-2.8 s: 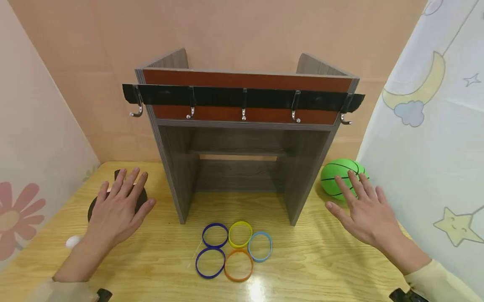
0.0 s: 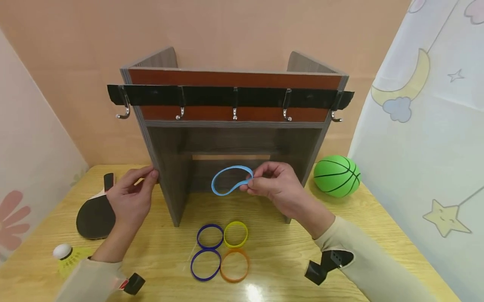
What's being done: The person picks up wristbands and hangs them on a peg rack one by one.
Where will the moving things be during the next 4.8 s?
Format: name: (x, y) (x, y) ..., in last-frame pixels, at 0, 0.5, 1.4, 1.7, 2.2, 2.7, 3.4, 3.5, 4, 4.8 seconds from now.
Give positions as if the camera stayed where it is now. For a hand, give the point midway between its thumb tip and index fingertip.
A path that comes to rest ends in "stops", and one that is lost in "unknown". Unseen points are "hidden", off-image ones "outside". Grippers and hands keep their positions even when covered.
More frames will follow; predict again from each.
light blue wristband: (232, 180) (179, 159) (132, 125) (134, 129) (131, 132) stops
right hand: (255, 185) (206, 163) (157, 139) (158, 142) (188, 156) (235, 203) (245, 229) (245, 229) (251, 228) (261, 233)

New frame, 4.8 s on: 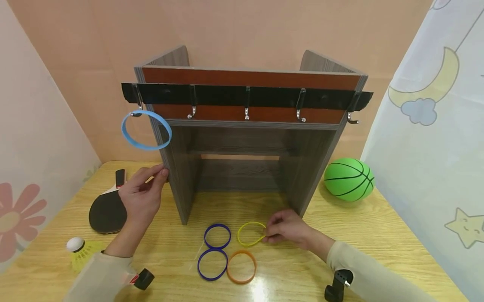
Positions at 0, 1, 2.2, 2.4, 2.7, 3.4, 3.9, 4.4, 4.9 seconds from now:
yellow wristband: (252, 234) (255, 198) (214, 139) (203, 128) (199, 129) (195, 132) stops
right hand: (270, 235) (275, 209) (237, 158) (226, 150) (220, 148) (233, 164) (256, 199) (262, 237) (261, 258)

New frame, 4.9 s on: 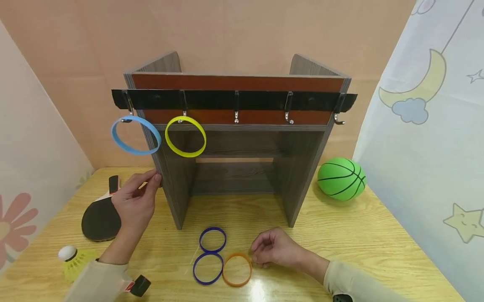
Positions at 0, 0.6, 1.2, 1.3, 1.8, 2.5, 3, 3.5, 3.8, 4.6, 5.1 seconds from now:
orange wristband: (237, 270) (237, 270) (240, 271) (241, 272) (250, 264) (255, 224) (253, 192) (252, 160) (251, 145) (242, 137) (237, 137)
right hand: (256, 259) (250, 263) (253, 264) (254, 264) (269, 260) (279, 230) (277, 205) (272, 180) (268, 169) (258, 158) (254, 164)

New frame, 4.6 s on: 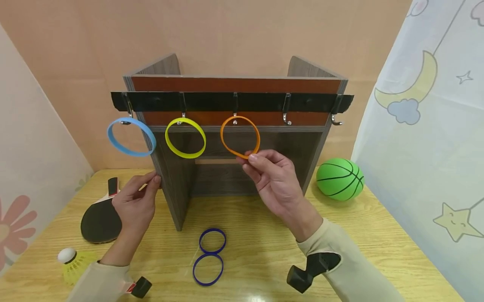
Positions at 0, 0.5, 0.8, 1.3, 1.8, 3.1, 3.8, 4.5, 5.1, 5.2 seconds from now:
dark blue wristband: (208, 269) (208, 269) (208, 269) (208, 269) (208, 269) (208, 269) (211, 270) (219, 278) (238, 266) (240, 258)
right hand: (257, 159) (253, 165) (250, 184) (240, 218) (229, 251) (221, 267) (224, 267) (236, 276) (259, 265) (262, 257)

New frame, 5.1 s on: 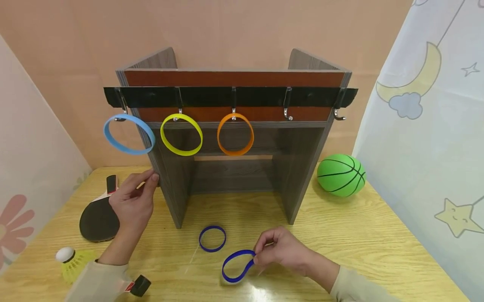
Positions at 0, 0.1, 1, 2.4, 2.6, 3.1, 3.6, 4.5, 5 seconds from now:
dark blue wristband: (239, 265) (240, 257) (259, 180) (282, 133) stops
right hand: (260, 263) (263, 256) (288, 192) (299, 155) (295, 155) (278, 176) (250, 220) (230, 242) (227, 240)

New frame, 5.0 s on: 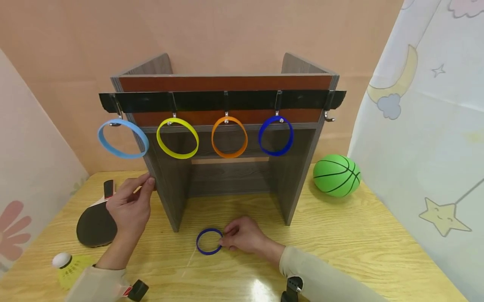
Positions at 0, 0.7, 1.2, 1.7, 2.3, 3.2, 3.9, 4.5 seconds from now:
dark blue wristband: (209, 242) (210, 241) (213, 246) (215, 245) (233, 242) (267, 186) (330, 137) (328, 135)
right hand: (224, 242) (222, 244) (224, 243) (228, 245) (252, 245) (293, 200) (340, 162) (337, 156)

